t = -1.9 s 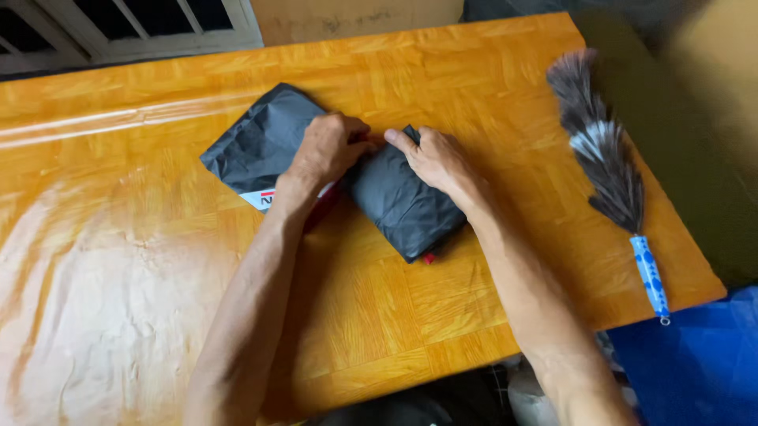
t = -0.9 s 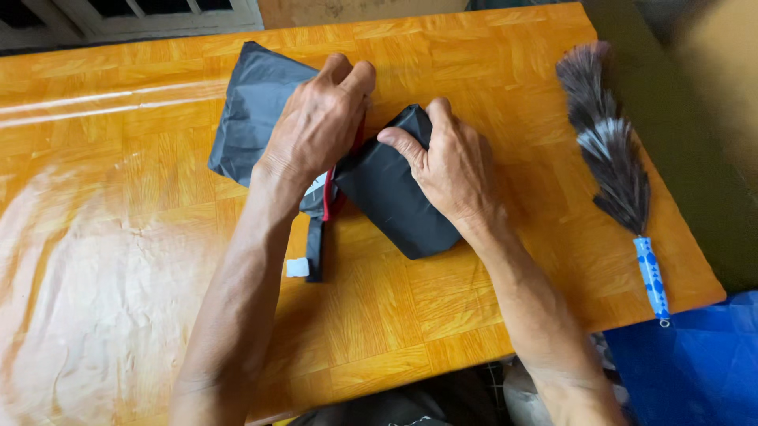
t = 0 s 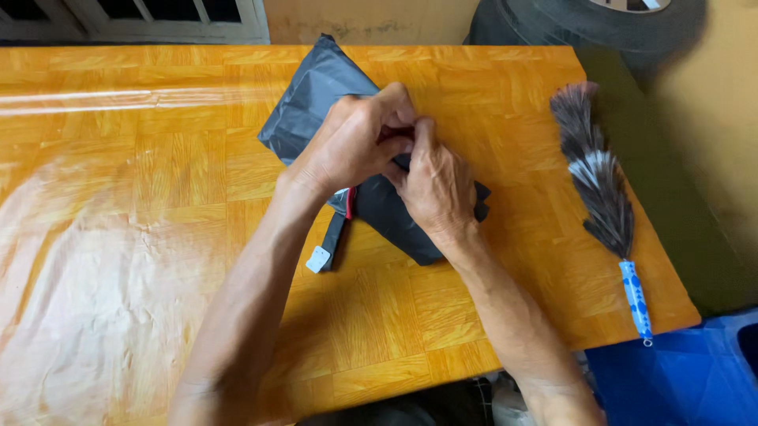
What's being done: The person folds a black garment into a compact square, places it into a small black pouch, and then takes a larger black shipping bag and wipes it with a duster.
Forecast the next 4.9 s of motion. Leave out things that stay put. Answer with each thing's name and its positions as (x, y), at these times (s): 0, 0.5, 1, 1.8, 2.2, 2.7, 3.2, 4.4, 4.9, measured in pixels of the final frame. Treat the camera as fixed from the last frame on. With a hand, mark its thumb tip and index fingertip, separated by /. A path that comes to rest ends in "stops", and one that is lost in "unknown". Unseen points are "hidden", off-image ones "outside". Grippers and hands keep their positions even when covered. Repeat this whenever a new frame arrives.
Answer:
black pouch with red zipper: (314, 112) (373, 66) (351, 78) (372, 145) (362, 124) (363, 136) (377, 158) (366, 151) (360, 143)
folded black garment: (409, 204) (403, 191) (378, 207) (370, 191) (366, 183) (373, 195) hidden hidden hidden
left hand: (412, 154)/(409, 128) (396, 99)/(350, 73) (373, 169)/(352, 169) (377, 224)/(347, 174) (362, 189)/(340, 135) (359, 200)/(341, 163) (387, 230)/(354, 187) (365, 206)/(356, 145) (375, 206)/(375, 153)
right hand: (382, 172)/(417, 143) (419, 135)/(446, 129) (424, 157)/(430, 145) (395, 220)/(400, 166) (386, 194)/(392, 136) (390, 196)/(393, 164) (366, 159)/(382, 127) (384, 239)/(376, 140) (402, 203)/(381, 145)

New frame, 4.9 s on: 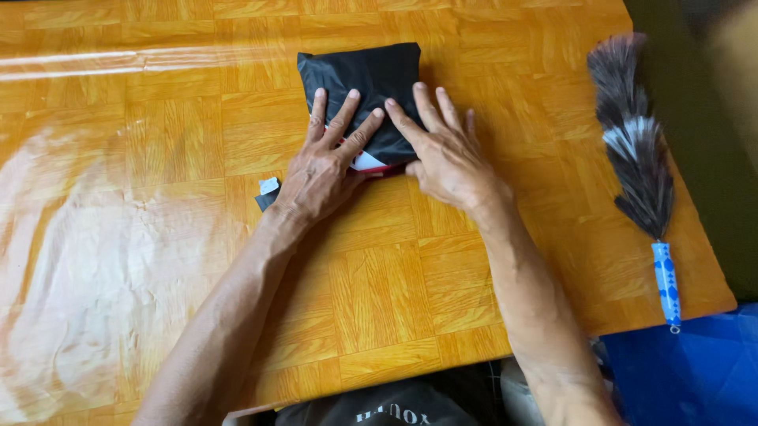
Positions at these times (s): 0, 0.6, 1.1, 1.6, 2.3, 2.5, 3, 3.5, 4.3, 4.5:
black pouch with red zipper: (365, 109) (365, 108) (371, 85) (386, 124) (373, 124) (376, 127) (379, 127) (379, 124) (372, 131) (373, 128)
left hand: (382, 180)/(382, 121) (381, 166)/(385, 128) (343, 116)/(298, 38) (410, 175)/(386, 104) (388, 181)/(365, 105) (327, 100)/(297, 76) (341, 74)/(331, 72) (350, 86)/(308, 76) (344, 105)/(333, 64) (351, 105)/(349, 78)
right hand: (412, 177)/(388, 111) (359, 109)/(367, 73) (401, 65)/(370, 39) (413, 73)/(425, 40) (360, 100)/(377, 66) (361, 109)/(378, 69) (351, 127)/(365, 77) (347, 123)/(360, 76) (359, 141)/(361, 90) (355, 139)/(363, 82)

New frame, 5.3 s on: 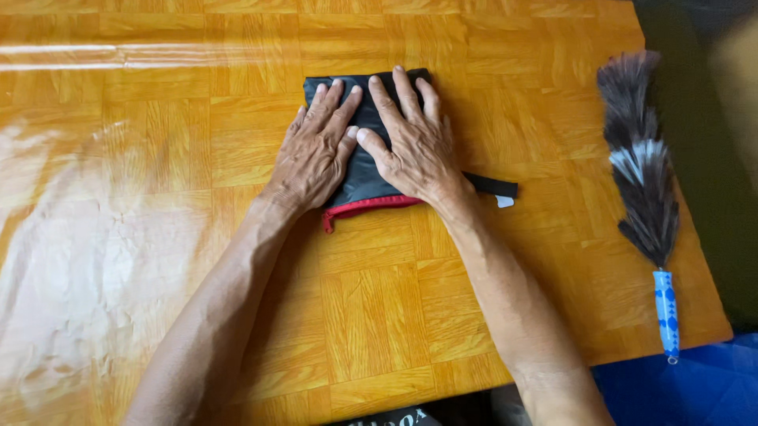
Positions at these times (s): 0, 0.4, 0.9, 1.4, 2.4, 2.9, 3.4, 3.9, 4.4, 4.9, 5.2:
black pouch with red zipper: (371, 140) (372, 144) (372, 144) (380, 141) (375, 132) (366, 129) (361, 130) (360, 138) (375, 134) (378, 155) (386, 149)
left hand: (355, 139)/(359, 97) (377, 170)/(359, 104) (379, 172)/(359, 107) (377, 166)/(370, 105) (424, 193)/(416, 111) (386, 177)/(358, 107) (382, 174)/(353, 111) (342, 146)/(344, 106) (341, 159)/(320, 119) (334, 173)/(349, 171) (371, 170)/(321, 122)
right hand: (362, 142)/(374, 86) (373, 132)/(379, 93) (372, 136)/(377, 92) (389, 125)/(398, 81) (441, 67)/(440, 47) (362, 130)/(375, 80) (346, 128)/(364, 84) (355, 131)/(350, 90) (434, 108)/(422, 146) (383, 145)/(374, 123) (422, 231)/(396, 152)

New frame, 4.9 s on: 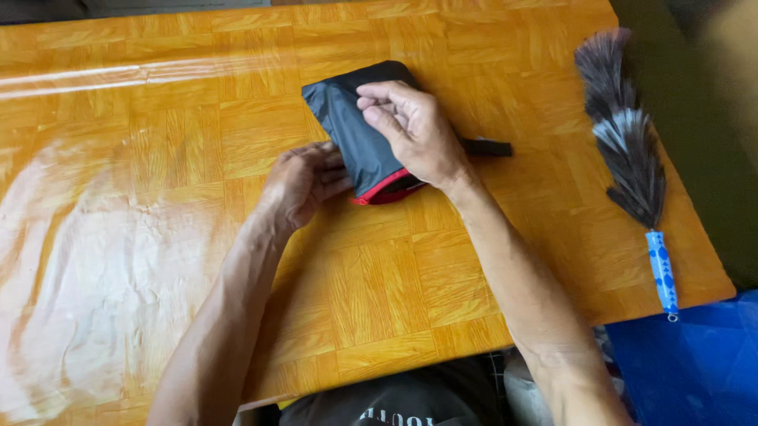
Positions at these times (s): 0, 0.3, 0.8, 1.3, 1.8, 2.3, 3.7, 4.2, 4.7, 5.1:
black pouch with red zipper: (367, 133) (373, 126) (370, 120) (373, 121) (374, 121) (365, 126) (353, 181) (319, 179) stops
folded black garment: hidden hidden hidden hidden hidden hidden (381, 142) (380, 157) (379, 172) (357, 152)
left hand: (331, 156)/(344, 154) (360, 144)/(315, 109) (367, 184)/(319, 141) (366, 182)/(322, 149) (367, 184)/(328, 146) (369, 193)/(331, 150) (321, 150)/(311, 140) (293, 118)/(288, 110) (274, 131)/(270, 147) (291, 128)/(285, 127)
right hand: (367, 118)/(358, 100) (410, 196)/(381, 126) (403, 179)/(401, 156) (338, 231)/(360, 212) (363, 206)/(362, 209) (364, 209)/(367, 213) (353, 191)/(379, 135) (307, 169)/(312, 129) (244, 140)/(242, 138) (235, 107)/(241, 120)

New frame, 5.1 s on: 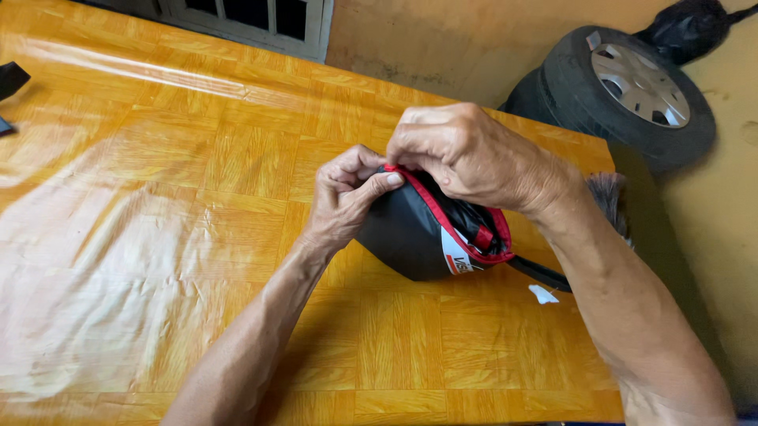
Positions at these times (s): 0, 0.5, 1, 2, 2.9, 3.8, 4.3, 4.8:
black pouch with red zipper: (424, 231) (421, 225) (407, 222) (411, 228) (407, 234) (403, 233) (400, 234) (410, 238)
folded black garment: (464, 219) (453, 208) (439, 186) hidden hidden hidden hidden (456, 231)
left hand: (400, 183)/(392, 181) (392, 173)/(378, 175) (386, 170)/(373, 170) (409, 202)/(393, 177) (402, 192)/(394, 183) (405, 199)/(394, 180) stops
right hand: (397, 161)/(396, 171) (419, 162)/(411, 175) (416, 227)/(435, 172) (410, 165)/(424, 175) (411, 170)/(409, 170) (409, 229)/(429, 186) (416, 220)/(421, 186) (410, 182)/(394, 177)

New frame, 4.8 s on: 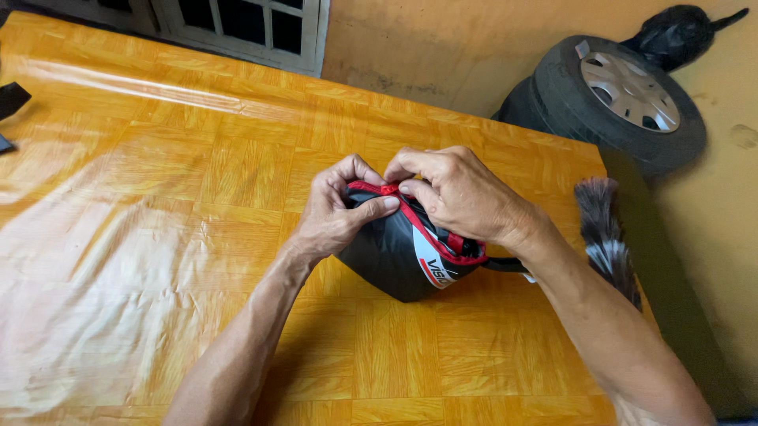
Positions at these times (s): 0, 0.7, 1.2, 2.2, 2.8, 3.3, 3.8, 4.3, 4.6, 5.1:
black pouch with red zipper: (403, 246) (397, 243) (391, 243) (392, 243) (389, 245) (390, 242) (393, 245) (396, 245) (392, 242) (386, 235)
folded black garment: (448, 239) (438, 226) hidden hidden hidden hidden hidden hidden hidden (437, 217)
left hand: (398, 211)/(385, 193) (383, 195)/(377, 189) (406, 243)/(384, 195) (390, 233)/(366, 195) (408, 232)/(380, 192) (400, 222)/(372, 189) (406, 221)/(378, 193) (399, 221)/(373, 195) (403, 220)/(373, 201) (397, 221)/(368, 178)
right hand: (401, 192)/(385, 187) (409, 185)/(419, 194) (416, 215)/(421, 206) (406, 246)/(403, 208) (408, 248)/(393, 210) (417, 228)/(415, 219) (423, 225)/(425, 209) (406, 195)/(400, 205) (413, 202)/(420, 208) (441, 240)/(445, 209)

